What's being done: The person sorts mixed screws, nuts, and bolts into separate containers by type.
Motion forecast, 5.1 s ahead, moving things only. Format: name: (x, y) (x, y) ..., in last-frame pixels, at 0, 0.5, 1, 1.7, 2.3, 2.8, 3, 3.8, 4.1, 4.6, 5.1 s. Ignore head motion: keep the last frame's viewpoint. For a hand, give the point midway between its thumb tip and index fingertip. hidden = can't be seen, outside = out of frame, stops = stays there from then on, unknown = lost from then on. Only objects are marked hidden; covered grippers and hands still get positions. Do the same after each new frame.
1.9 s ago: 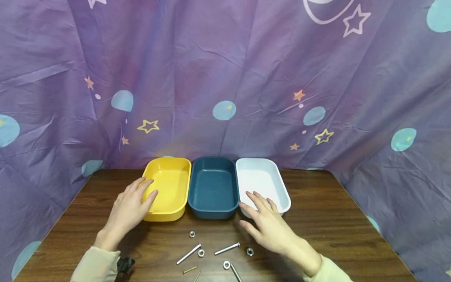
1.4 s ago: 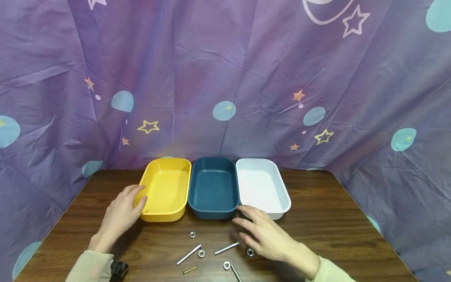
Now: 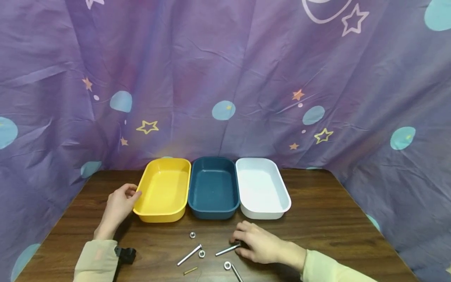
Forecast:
long silver bolt: (228, 249) (227, 248) (226, 244) (217, 240) (191, 228) (174, 210) (168, 203) (159, 192) (158, 192) (154, 192) (154, 198)
right hand: (241, 245) (241, 244) (240, 240) (231, 234) (207, 222) (191, 205) (185, 199) (174, 190) (172, 190) (169, 190) (169, 194)

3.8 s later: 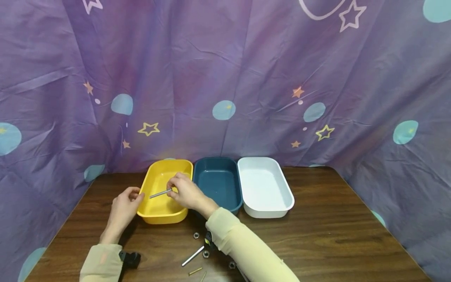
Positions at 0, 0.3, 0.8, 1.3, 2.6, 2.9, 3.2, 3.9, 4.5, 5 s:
long silver bolt: (161, 193) (161, 194) (157, 194) (157, 199) (164, 212) hidden hidden hidden hidden hidden
right hand: (177, 191) (175, 191) (172, 191) (171, 196) (178, 205) (194, 223) (208, 232) (208, 244) stops

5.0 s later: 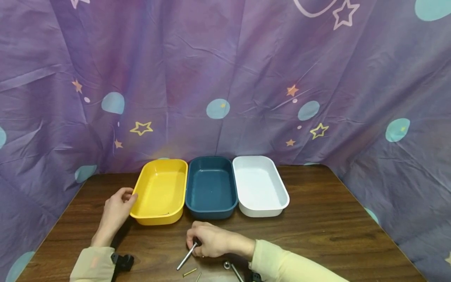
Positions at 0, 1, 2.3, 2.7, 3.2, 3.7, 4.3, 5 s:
long silver bolt: (187, 256) (175, 245) (156, 184) (154, 179) (158, 179) (156, 181) (163, 192) (163, 192)
right hand: (202, 247) (190, 237) (169, 185) (167, 179) (169, 180) (167, 181) (163, 180) (163, 185)

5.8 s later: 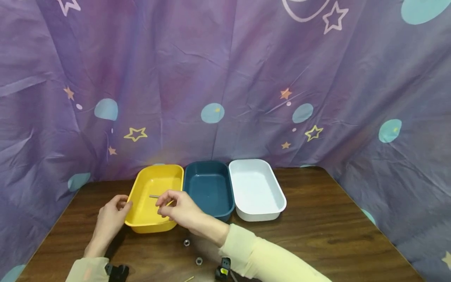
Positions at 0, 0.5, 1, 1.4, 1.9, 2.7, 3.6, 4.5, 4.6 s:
silver bolt: hidden (234, 278) (234, 278) (234, 278) (234, 276) (239, 266) (209, 235) (166, 203) (164, 201)
right hand: (166, 208) (199, 235) (231, 256) (243, 269) (244, 276) (249, 265) (218, 235) (175, 202) (173, 200)

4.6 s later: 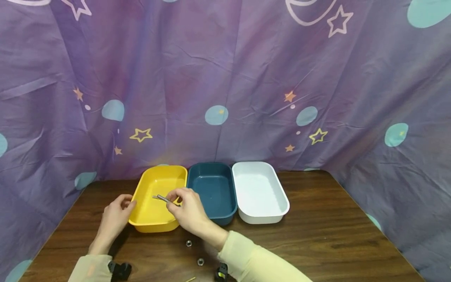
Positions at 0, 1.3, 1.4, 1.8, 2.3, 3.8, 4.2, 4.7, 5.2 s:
silver bolt: (167, 201) (163, 181) (162, 181) (161, 185) (159, 195) stops
right hand: (176, 200) (171, 181) (171, 182) (168, 183) (167, 182) (235, 221) (251, 236) (254, 249) (254, 253)

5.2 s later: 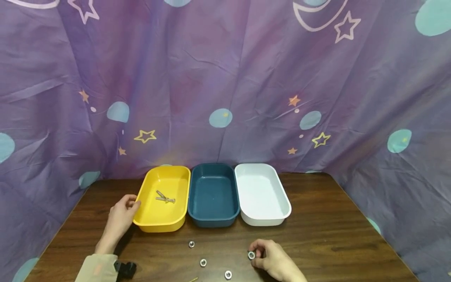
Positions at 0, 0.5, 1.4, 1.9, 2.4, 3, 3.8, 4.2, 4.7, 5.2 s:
silver hex nut: (252, 255) (252, 254) (250, 250) (243, 236) (231, 209) (213, 191) (205, 190) stops
right hand: (256, 255) (258, 254) (255, 248) (248, 236) (236, 210) (219, 192) (212, 190) (212, 189) (211, 188) (215, 184)

